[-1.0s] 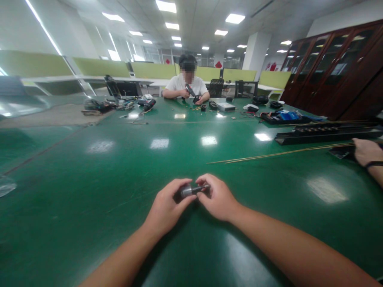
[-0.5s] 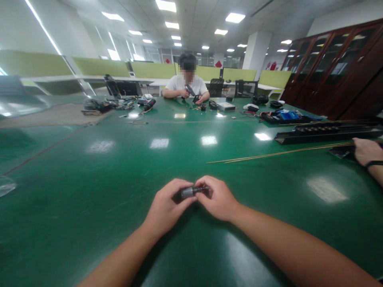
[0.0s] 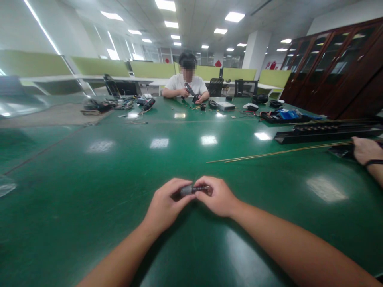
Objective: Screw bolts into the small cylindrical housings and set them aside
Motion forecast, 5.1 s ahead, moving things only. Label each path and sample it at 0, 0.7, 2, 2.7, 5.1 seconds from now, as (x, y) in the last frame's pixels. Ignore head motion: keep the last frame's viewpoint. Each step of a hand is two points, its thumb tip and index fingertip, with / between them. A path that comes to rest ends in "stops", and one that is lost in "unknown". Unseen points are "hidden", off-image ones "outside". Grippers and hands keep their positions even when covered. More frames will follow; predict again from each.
small metal cylindrical housing with bolt: (187, 190) (185, 188) (183, 186) (176, 181) hidden
left hand: (193, 195)/(193, 185) (191, 192)/(191, 183) (190, 190)/(188, 181) (184, 183)/(180, 178) (172, 227)/(178, 211)
right hand: (197, 193)/(194, 191) (198, 191)/(195, 188) (199, 186)/(199, 185) (208, 169)/(209, 183) (182, 230)/(189, 224)

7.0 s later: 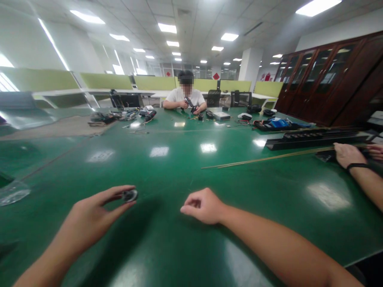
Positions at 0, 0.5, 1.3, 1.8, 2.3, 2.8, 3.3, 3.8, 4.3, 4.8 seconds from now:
small metal cylindrical housing with bolt: (130, 195) (174, 187) (183, 195) stops
left hand: (147, 198)/(145, 186) (177, 192)/(177, 184) (180, 198)/(186, 191) (183, 200)/(187, 195) stops
right hand: (181, 210)/(185, 211) (193, 200)/(191, 193) (192, 203)/(190, 193) (192, 203)/(189, 194) (192, 203)/(188, 195) (192, 202)/(189, 196) stops

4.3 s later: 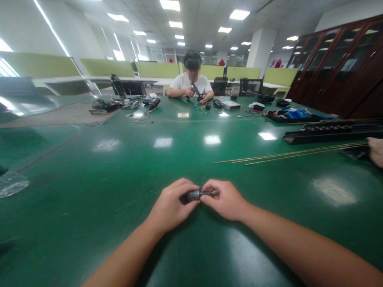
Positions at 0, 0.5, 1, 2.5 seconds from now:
small metal cylindrical housing with bolt: (194, 195) (193, 194) (191, 193) (181, 181)
left hand: (198, 199)/(201, 193) (196, 199)/(198, 192) (195, 198)/(197, 190) (188, 185)/(184, 178)
right hand: (202, 198)/(201, 195) (202, 197)/(202, 195) (203, 196)/(203, 194) (212, 174)/(212, 190)

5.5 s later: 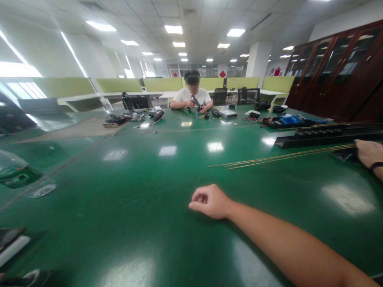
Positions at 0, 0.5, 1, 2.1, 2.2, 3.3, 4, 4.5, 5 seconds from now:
small metal cylindrical housing with bolt: (34, 277) hidden hidden (190, 194) stops
right hand: (189, 207)/(193, 206) (189, 209)/(193, 207) (189, 209)/(193, 207) (192, 202)/(198, 201) (192, 202)/(198, 201) (194, 199)/(195, 192) (195, 197)/(195, 190) (196, 196)/(195, 195) (196, 196)/(195, 195)

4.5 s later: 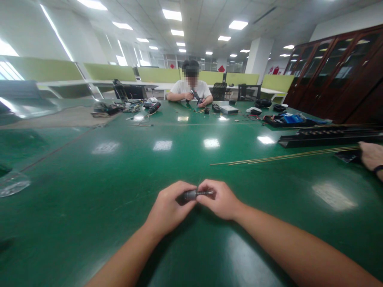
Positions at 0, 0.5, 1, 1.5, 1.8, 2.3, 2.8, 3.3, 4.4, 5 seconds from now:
small metal cylindrical housing with bolt: (191, 195) (190, 194) (188, 194) (188, 193) (186, 192) (185, 191) (184, 190) (183, 190) (160, 170) (164, 175)
left hand: (195, 198)/(197, 193) (194, 198)/(196, 192) (193, 197)/(194, 191) (192, 197)/(193, 190) (190, 196)/(192, 188) (189, 195)/(191, 187) (189, 194)/(190, 186) (188, 194)/(189, 185) (168, 171)/(164, 166) (176, 177)/(168, 172)
right hand: (199, 198)/(198, 196) (199, 197)/(198, 196) (198, 197)/(199, 195) (198, 196)/(198, 195) (199, 194)/(199, 194) (199, 194)/(199, 194) (199, 194)/(199, 194) (199, 192)/(199, 192) (201, 186)/(202, 197) (196, 196)/(198, 196)

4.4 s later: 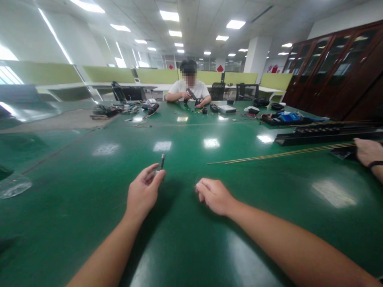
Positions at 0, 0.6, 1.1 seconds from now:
left hand: (165, 171)/(161, 166) (172, 176)/(165, 172) (173, 177)/(163, 173)
right hand: (197, 185)/(198, 196) (192, 194)/(195, 194) (191, 199)/(194, 197)

